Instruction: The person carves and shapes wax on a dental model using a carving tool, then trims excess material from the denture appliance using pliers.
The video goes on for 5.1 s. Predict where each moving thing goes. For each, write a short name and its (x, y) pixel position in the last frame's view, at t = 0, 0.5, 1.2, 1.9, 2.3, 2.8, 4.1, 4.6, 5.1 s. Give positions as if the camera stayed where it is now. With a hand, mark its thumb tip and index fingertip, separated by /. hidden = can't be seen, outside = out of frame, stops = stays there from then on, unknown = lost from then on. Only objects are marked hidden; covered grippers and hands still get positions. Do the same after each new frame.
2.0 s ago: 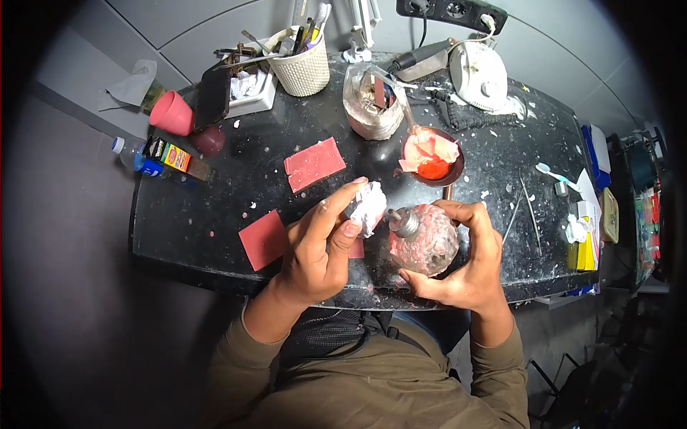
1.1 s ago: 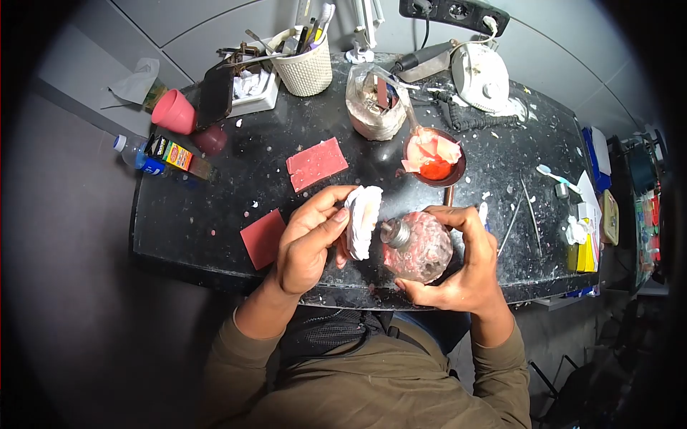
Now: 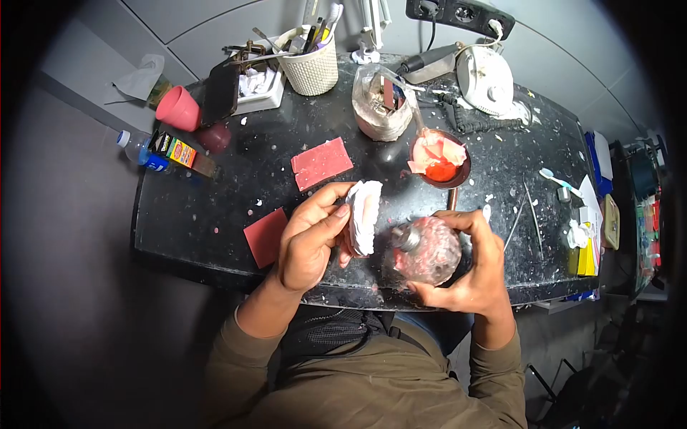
white dental model with pink wax: (365, 217) (363, 210) (356, 212) (358, 216) (356, 215) (368, 213) (381, 264) stops
round wax-stained spirit lamp: (426, 250) (425, 243) (423, 222) stops
wooden-handled wax knife: (452, 199) (452, 199) (463, 209) (472, 216) (555, 181) (529, 181) (476, 255) (467, 256) (484, 249)
left hand: (341, 201)/(366, 189) (338, 200)/(363, 189) (329, 200)/(358, 183) (330, 203)/(367, 194) (327, 204)/(358, 174) (339, 232)/(370, 176) (353, 298)/(404, 248) stops
right hand: (415, 280)/(444, 225) (415, 276)/(441, 213) (416, 261)/(442, 197) (462, 192)/(475, 195) (562, 181)/(565, 162) (519, 187)/(531, 173) (476, 274)/(504, 243) (458, 280)/(490, 250) (492, 263)/(516, 239)

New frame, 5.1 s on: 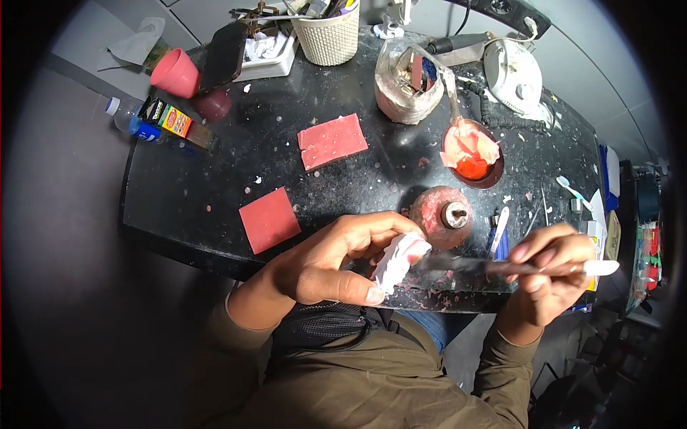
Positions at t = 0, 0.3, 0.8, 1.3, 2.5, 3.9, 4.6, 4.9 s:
white dental model with pink wax: (398, 262) (397, 247) (397, 244) (401, 246) (402, 246) (400, 277) stops
wooden-handled wax knife: (517, 267) (558, 209) (548, 232) (523, 279) (503, 286) (564, 220) (527, 217) (520, 211)
left hand: (373, 302)/(419, 242) (374, 291)/(417, 219) (375, 289)/(412, 219) (383, 293)/(412, 222) (384, 294)/(411, 222) (363, 330)/(418, 235) (372, 325)/(418, 229) (374, 324)/(418, 228)
right hand: (524, 283)/(547, 259) (563, 204)/(575, 192) (553, 224)/(563, 224) (514, 311)/(538, 270) (464, 309)/(503, 277) (589, 191)/(576, 202) (540, 183)/(542, 211) (514, 187)/(532, 216)

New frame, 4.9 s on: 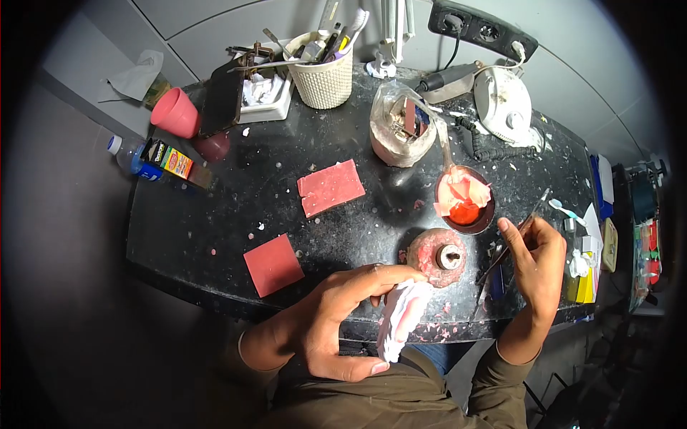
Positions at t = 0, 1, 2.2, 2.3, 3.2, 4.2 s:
white dental model with pink wax: (403, 319) (401, 319) (376, 247) (372, 240) (379, 242) (378, 277)
round wax-stained spirit lamp: (437, 257) (437, 257) (437, 259) (440, 266) (440, 273) (455, 257)
wooden-handled wax knife: (512, 242) (491, 254) stops
left hand: (377, 362)/(414, 274) (375, 361)/(413, 275) (381, 286)/(359, 208) (380, 278)/(357, 203) (384, 269)/(366, 214) (372, 334)/(371, 225)
right hand: (506, 221)/(524, 246) (481, 244)/(506, 253) (439, 294)/(457, 233) (442, 297)/(463, 240) (435, 301)/(456, 243) (449, 292)/(478, 237)

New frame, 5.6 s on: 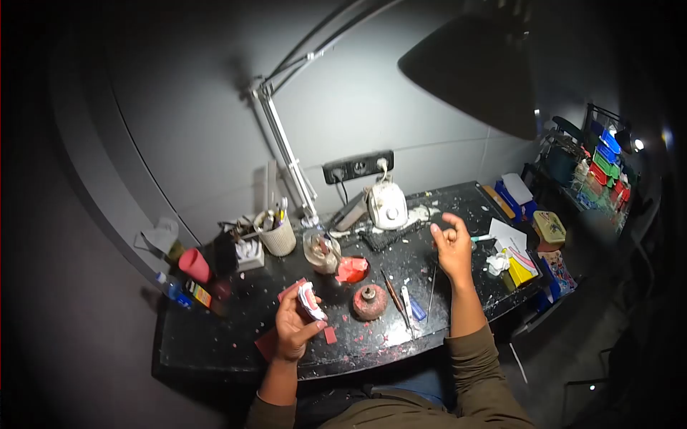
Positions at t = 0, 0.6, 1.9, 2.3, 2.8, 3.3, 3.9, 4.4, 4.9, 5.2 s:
white dental model with pink wax: (310, 301) (319, 310) (313, 309) (320, 309) (327, 314) (331, 325) (319, 339) (318, 337) stops
flat metal carving scalpel: (408, 308) (408, 308) (408, 308) (419, 306) (457, 298) (374, 328) (359, 337) (359, 333) (360, 336) (359, 339)
left hand: (324, 324)/(305, 284) (332, 332)/(311, 288) (327, 329)/(302, 291) (331, 330)/(313, 291) (325, 323)/(323, 298) (322, 327)/(337, 315) (306, 324)/(337, 335) (302, 325)/(338, 338) (301, 321)/(337, 339) (301, 319)/(337, 340)
right hand: (429, 230)/(439, 220) (409, 247)/(438, 202) (438, 307)/(443, 300) (433, 319)/(437, 311) (443, 307)/(448, 307) (352, 339)/(351, 325) (337, 351)/(334, 340) stops

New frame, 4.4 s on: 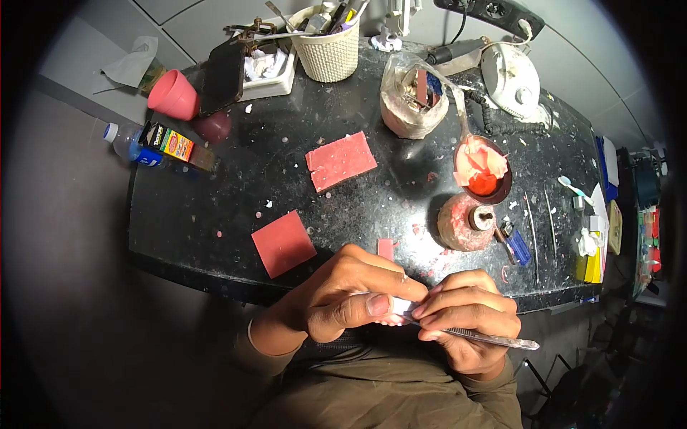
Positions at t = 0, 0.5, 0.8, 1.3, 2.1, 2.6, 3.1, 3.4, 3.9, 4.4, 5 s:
white dental model with pink wax: (395, 311) (394, 311) (383, 313) (396, 272) (404, 266) (405, 264) (405, 265) (405, 264) (406, 262) (406, 258) (406, 254)
flat metal carving scalpel: (478, 337) (476, 339) (471, 343) (503, 341) (462, 335) (462, 334) (467, 327) (470, 323) (470, 326) (465, 326) (497, 315)
left hand: (383, 307)/(418, 299) (386, 303)/(417, 299) (381, 287)/(415, 301) (388, 256)/(420, 254) (397, 249)/(422, 236) (397, 249)/(422, 231) (399, 249)/(424, 231) (399, 250)/(424, 232) (403, 248)/(424, 230) (404, 248)/(423, 230) (400, 242)/(416, 217)
right hand: (414, 336)/(422, 323) (418, 331)/(423, 321) (415, 329)/(423, 324) (447, 312)/(462, 297) (412, 295)/(424, 285) (414, 291)/(423, 284) (419, 288)/(430, 279) (422, 287)/(430, 277) (419, 289)/(424, 282) (418, 286)/(427, 277) (446, 315)/(466, 290)

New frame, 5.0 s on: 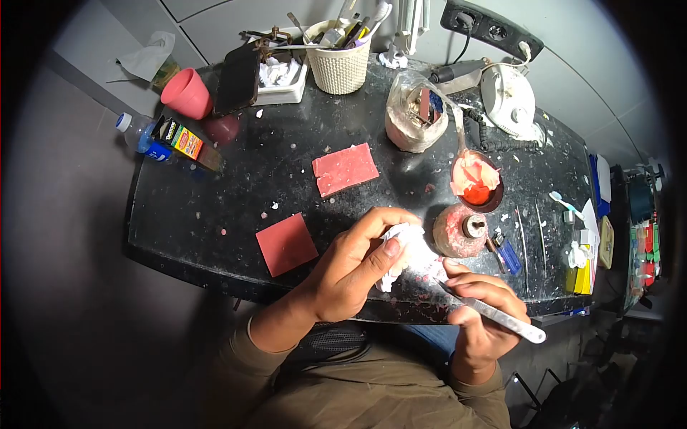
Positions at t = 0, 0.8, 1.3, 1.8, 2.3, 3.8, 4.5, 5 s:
white dental model with pink wax: (405, 255) (400, 268) (374, 314) (373, 313) (372, 316) (420, 272) stops
flat metal carving scalpel: (488, 311) (485, 327) (460, 333) (452, 347) (457, 346) (500, 333) (495, 323) (502, 310)
left hand: (400, 242)/(415, 222) (399, 237)/(421, 242) (411, 284)/(392, 317) (405, 284)/(393, 315) (406, 288)/(398, 322) (419, 294)/(419, 245) (419, 298)/(411, 243) (418, 287)/(414, 242)
right hand: (441, 311)/(460, 289) (445, 300)/(461, 291) (410, 338)/(417, 319) (394, 342)/(401, 326) (401, 337)/(407, 326) (455, 311)/(461, 299) (450, 301)/(455, 296) (459, 296)/(458, 291)

